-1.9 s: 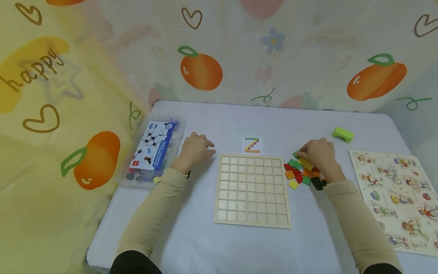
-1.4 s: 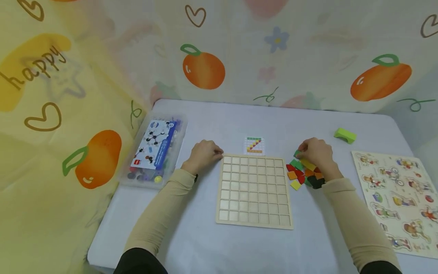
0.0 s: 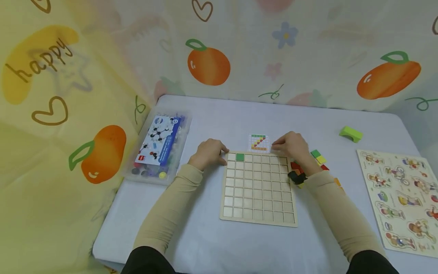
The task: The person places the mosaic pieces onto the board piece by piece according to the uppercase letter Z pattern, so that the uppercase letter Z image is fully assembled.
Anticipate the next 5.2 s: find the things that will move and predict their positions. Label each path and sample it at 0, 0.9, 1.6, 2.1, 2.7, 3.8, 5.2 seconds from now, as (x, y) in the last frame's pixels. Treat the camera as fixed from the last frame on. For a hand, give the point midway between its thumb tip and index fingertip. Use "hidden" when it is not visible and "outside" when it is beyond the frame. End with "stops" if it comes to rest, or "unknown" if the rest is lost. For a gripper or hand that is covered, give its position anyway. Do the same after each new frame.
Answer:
green square tile: (315, 154) (313, 153) (254, 154) (249, 158) stops
green square tile: (299, 161) (299, 161) (299, 161) (299, 161) (299, 161) (273, 156) (257, 159)
right hand: (268, 147) (311, 153) (251, 152) (244, 156) (287, 154) (267, 151) (292, 157)

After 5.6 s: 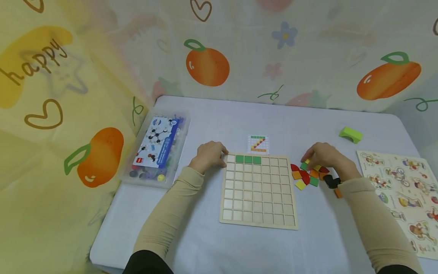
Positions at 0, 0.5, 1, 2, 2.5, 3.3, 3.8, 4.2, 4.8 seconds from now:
green square tile: (304, 167) (295, 155) (267, 160) stops
green square tile: (314, 181) (314, 181) (314, 181) (314, 181) (314, 181) (314, 181) (312, 173) (310, 171) (280, 160)
right hand: (299, 165) (294, 156) (262, 156) (277, 156) (291, 164) (305, 172) (306, 175) (304, 173) (274, 158)

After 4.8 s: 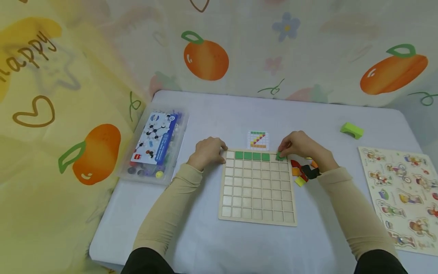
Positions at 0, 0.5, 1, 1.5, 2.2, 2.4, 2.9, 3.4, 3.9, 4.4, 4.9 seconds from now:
red quarter-circle tile: (294, 163) (294, 163) (294, 163) (293, 162) (283, 161) (278, 162) (274, 166) stops
yellow square tile: (323, 154) (323, 154) (323, 154) (323, 154) (323, 154) (323, 154) (323, 154) (323, 154) (323, 154) (322, 151) (293, 154)
right hand: (274, 154) (266, 157) (277, 159) (287, 164) (280, 159) (276, 161) (272, 164) (283, 163) (313, 153) (321, 153) (291, 153)

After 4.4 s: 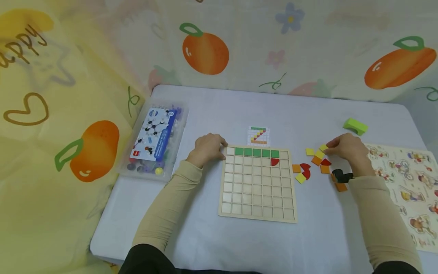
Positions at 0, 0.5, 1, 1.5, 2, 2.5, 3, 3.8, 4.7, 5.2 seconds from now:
yellow square tile: (324, 148) (294, 151) (266, 160) stops
red quarter-circle tile: (326, 162) (326, 162) (326, 162) (326, 162) (326, 162) (326, 162) (325, 162) (287, 164) (265, 170) (266, 170)
right hand: (322, 150) (292, 150) (263, 159) (263, 160) (287, 149) (311, 154) (319, 164) (281, 162) (261, 168) (298, 149)

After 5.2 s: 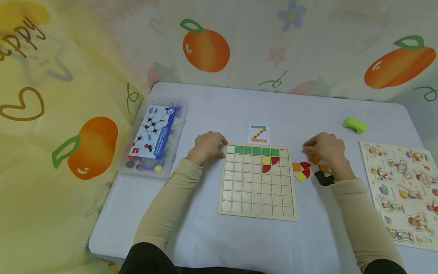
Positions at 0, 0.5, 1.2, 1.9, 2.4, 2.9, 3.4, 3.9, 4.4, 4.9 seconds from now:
yellow square tile: hidden (310, 152) (272, 158) (257, 168) stops
red quarter-circle tile: (305, 165) (305, 165) (305, 165) (305, 165) (305, 165) (305, 165) (305, 165) (304, 164) (301, 157) (270, 163)
right hand: (298, 148) (306, 151) (270, 155) (253, 166) (272, 156) (305, 157) (313, 156) (299, 164) (292, 158) (267, 161)

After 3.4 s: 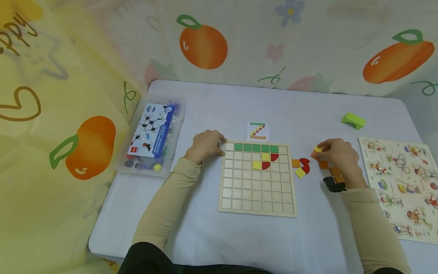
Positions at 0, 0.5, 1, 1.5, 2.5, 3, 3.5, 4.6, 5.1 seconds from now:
red quarter-circle tile: (305, 161) (304, 160) (301, 154) (269, 160) (256, 174) stops
yellow square tile: (318, 149) (318, 149) (318, 149) (318, 149) (318, 149) hidden hidden (316, 149) (284, 154)
right hand: (312, 153) (298, 161) (291, 155) (267, 158) (259, 170) (290, 157) (295, 166) (313, 150) (280, 151)

